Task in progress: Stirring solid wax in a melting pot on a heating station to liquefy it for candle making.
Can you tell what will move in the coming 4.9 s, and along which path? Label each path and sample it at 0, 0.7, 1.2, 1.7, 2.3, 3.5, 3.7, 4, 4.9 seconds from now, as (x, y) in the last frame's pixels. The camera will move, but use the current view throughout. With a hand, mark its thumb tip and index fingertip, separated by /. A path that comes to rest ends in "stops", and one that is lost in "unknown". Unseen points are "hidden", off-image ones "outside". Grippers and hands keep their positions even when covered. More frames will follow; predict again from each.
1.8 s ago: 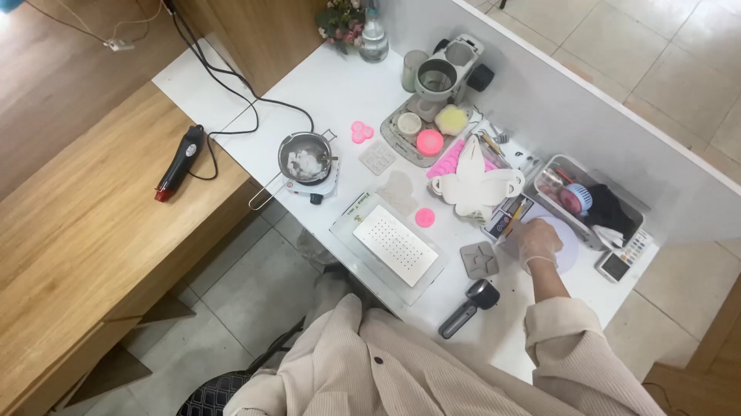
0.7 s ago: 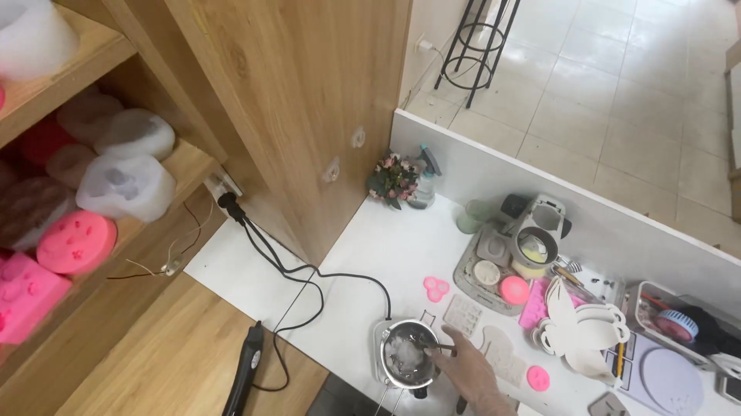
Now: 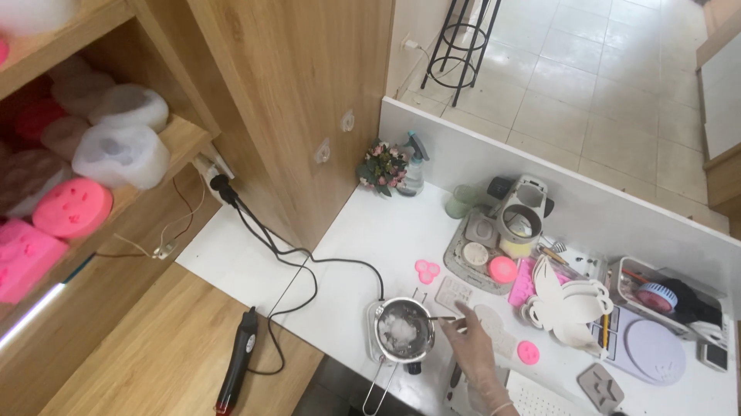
small gold spoon: (445, 319) (432, 324) (412, 349) (413, 344) (409, 336) (418, 348) (412, 346) (411, 337) (404, 351)
right hand: (440, 326)/(454, 308) (436, 324)/(430, 318) (417, 360)/(410, 347) (419, 356)/(412, 344) (414, 341)/(411, 334) (422, 335)/(423, 342) (420, 332)/(413, 344) (421, 325)/(412, 335) (406, 347)/(405, 348)

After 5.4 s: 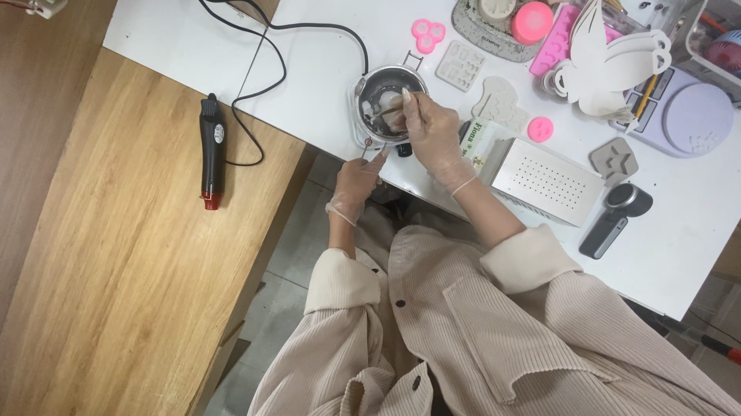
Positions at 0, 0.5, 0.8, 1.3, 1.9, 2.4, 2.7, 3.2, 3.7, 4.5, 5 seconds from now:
small gold spoon: (394, 110) (397, 93) (403, 81) (424, 88) (415, 76) (419, 77) (418, 76) (406, 98) (400, 121) (396, 117) (394, 115)
left hand: (387, 152)/(377, 180) (385, 152)/(376, 180) (387, 150)/(378, 178) (386, 149)/(380, 176) (396, 148)/(398, 170) stops
right hand: (402, 98)/(397, 107) (409, 77)/(400, 91) (414, 73)/(413, 80) (427, 83)/(426, 82) (425, 72)/(423, 70) (430, 73)/(430, 72) (428, 65)/(432, 67) (410, 105)/(397, 96) (424, 141)/(409, 125) (415, 134)/(427, 132) (408, 124)/(412, 143)

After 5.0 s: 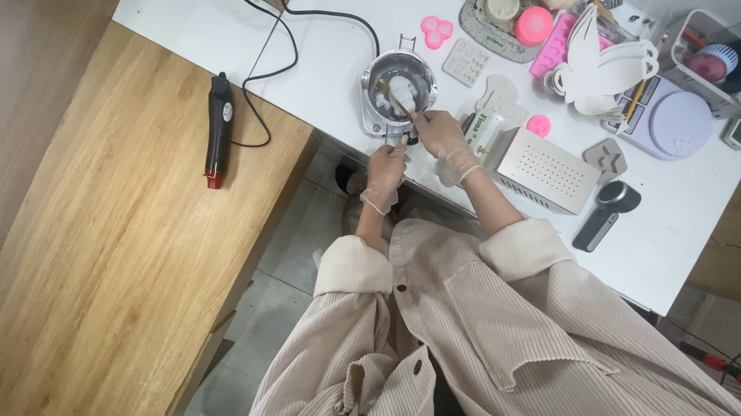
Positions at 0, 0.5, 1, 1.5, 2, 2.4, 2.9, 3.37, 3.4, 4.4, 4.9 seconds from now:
small gold spoon: (401, 105) (405, 115) (406, 110) (415, 111) (420, 117) (418, 114) (410, 116) (409, 110) (409, 110) (411, 109) (415, 116)
right hand: (414, 114)/(417, 134) (424, 119)/(419, 132) (420, 118)/(418, 130) (431, 124)/(425, 138) (434, 131)/(428, 146) (435, 126)/(428, 136) (425, 130)/(424, 116) (421, 126)/(416, 132) (421, 126)/(415, 132) (420, 123)/(416, 127) (423, 133)/(415, 140)

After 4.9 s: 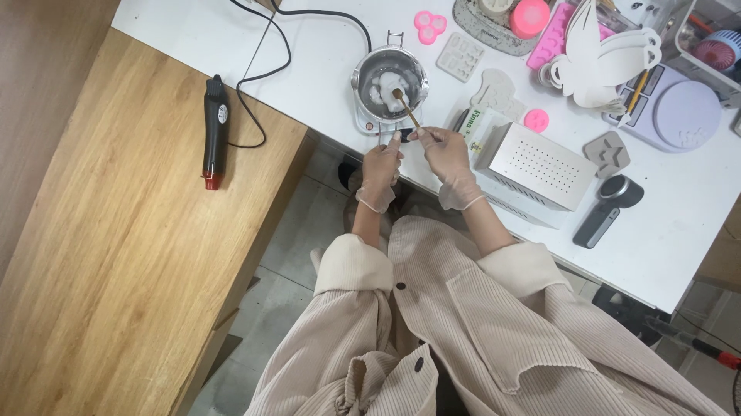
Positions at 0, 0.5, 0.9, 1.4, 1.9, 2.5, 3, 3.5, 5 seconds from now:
small gold spoon: (411, 114) (410, 115) (408, 110) (411, 114) (408, 117) (413, 126) (415, 132) (412, 124) (407, 123)
right hand: (419, 131)/(412, 139) (420, 133)/(413, 141) (418, 125)/(410, 135) (420, 130)/(412, 139) (417, 131)/(410, 139) (422, 143)/(415, 151) (424, 149)/(415, 157) (423, 143)/(425, 141) (419, 147)/(421, 136)

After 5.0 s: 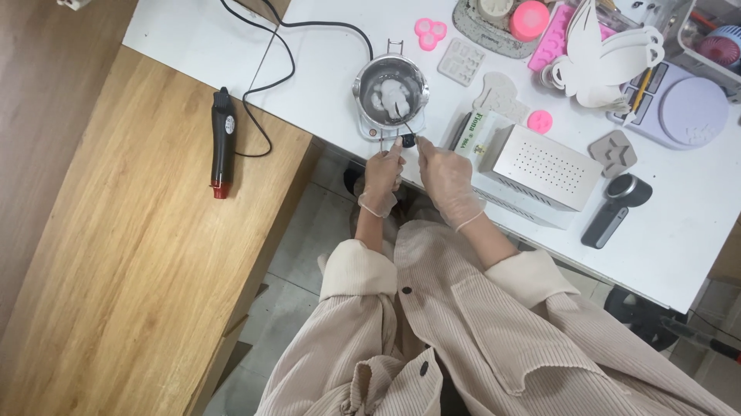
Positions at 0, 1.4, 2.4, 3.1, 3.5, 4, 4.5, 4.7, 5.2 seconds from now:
small gold spoon: (408, 126) (431, 117) (411, 126) (415, 110) (428, 76) (421, 88) (421, 70) (417, 69) (415, 73)
left hand: (398, 138)/(400, 160) (398, 136)/(400, 159) (399, 136)/(401, 160) (393, 137)/(396, 161) (374, 141)/(358, 135) (379, 135)/(373, 153) (381, 135)/(375, 159) (384, 136)/(380, 159) (398, 140)/(402, 153)
right hand: (419, 149)/(421, 139) (445, 130)/(436, 137) (426, 136)/(423, 134) (431, 124)/(428, 119) (450, 91)/(446, 88) (445, 100)/(435, 93) (441, 83)/(434, 74) (435, 82)/(426, 68) (432, 84)/(423, 71)

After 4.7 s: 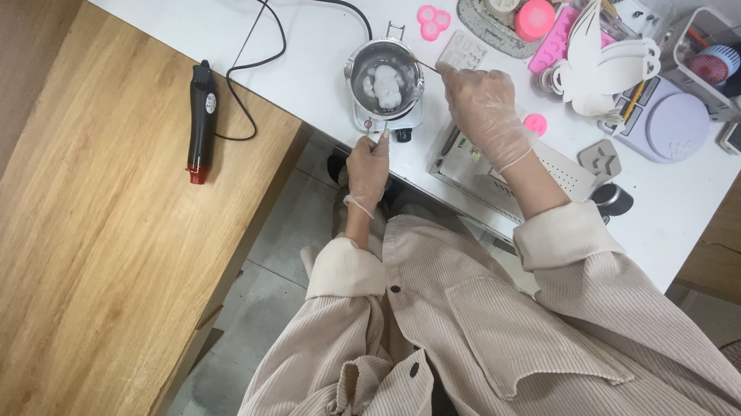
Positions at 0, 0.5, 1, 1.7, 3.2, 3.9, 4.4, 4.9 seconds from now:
steel melting pot with wire handle: (384, 79) (384, 84) (382, 83) (388, 90) (394, 118) (391, 117) (392, 114) (390, 111)
small gold spoon: (431, 68) (431, 73) (441, 83) (411, 74) (390, 100) (389, 98) (386, 96) (386, 87)
left hand: (386, 134)/(380, 157) (399, 138)/(402, 152) (396, 136)/(404, 143) (403, 138)/(410, 141) (427, 161)/(427, 153) (422, 157)/(424, 150) (427, 159)/(426, 153) (417, 146)/(424, 158)
right hand: (448, 83)/(440, 68) (448, 86)/(440, 72) (459, 86)/(452, 71) (436, 72)/(421, 71) (393, 131)/(383, 109) (396, 128)/(385, 108) (386, 132)/(374, 113) (397, 117)/(385, 92)

